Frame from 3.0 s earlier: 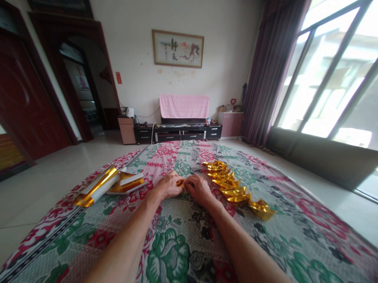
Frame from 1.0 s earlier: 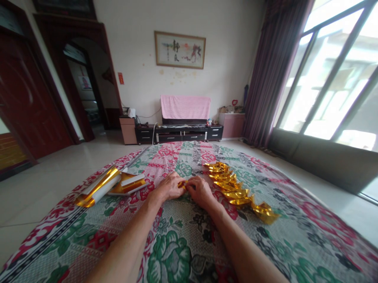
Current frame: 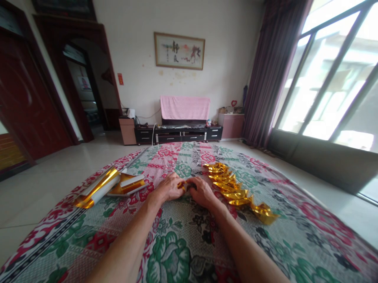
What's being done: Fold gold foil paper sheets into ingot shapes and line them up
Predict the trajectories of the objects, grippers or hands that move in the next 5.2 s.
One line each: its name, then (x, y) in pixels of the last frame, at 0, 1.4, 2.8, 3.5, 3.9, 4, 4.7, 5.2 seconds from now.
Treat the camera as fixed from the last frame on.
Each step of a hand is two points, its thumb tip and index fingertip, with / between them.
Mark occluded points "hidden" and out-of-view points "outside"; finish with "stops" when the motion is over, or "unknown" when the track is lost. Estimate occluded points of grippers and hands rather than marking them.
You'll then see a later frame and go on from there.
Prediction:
right hand: (192, 189)/(186, 184) (190, 187)/(187, 189) (190, 185)/(188, 187) (194, 183)/(190, 183) (189, 185)/(189, 182) (189, 185)/(189, 182) (190, 186)/(182, 188) (188, 187)/(179, 189)

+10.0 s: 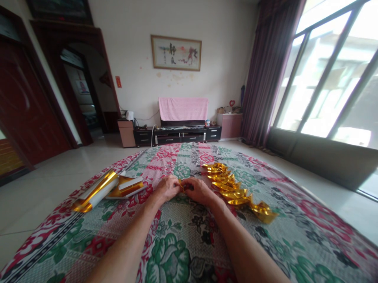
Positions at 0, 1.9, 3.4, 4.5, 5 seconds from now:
right hand: (188, 191)/(181, 187) (186, 191)/(180, 187) (186, 192)/(184, 195) (190, 197)/(181, 198) (190, 197)/(182, 198)

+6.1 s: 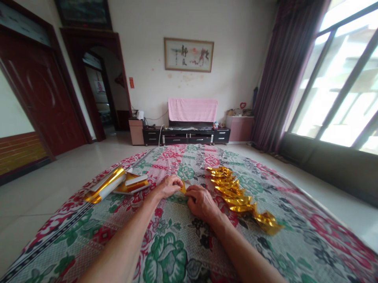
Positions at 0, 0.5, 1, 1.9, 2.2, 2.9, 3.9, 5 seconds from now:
left hand: (178, 187)/(181, 187) (177, 181)/(183, 179) (179, 185)/(184, 179) (181, 189)/(185, 189) (183, 188)/(186, 192) (184, 189)/(187, 194) (185, 189)/(188, 191) (181, 195)/(186, 194)
right hand: (191, 198)/(184, 199) (188, 194)/(186, 197) (195, 192)/(189, 194) (193, 191)/(191, 195) (194, 189)/(192, 194) (194, 189)/(193, 193) (194, 191)/(187, 193) (192, 191)/(186, 193)

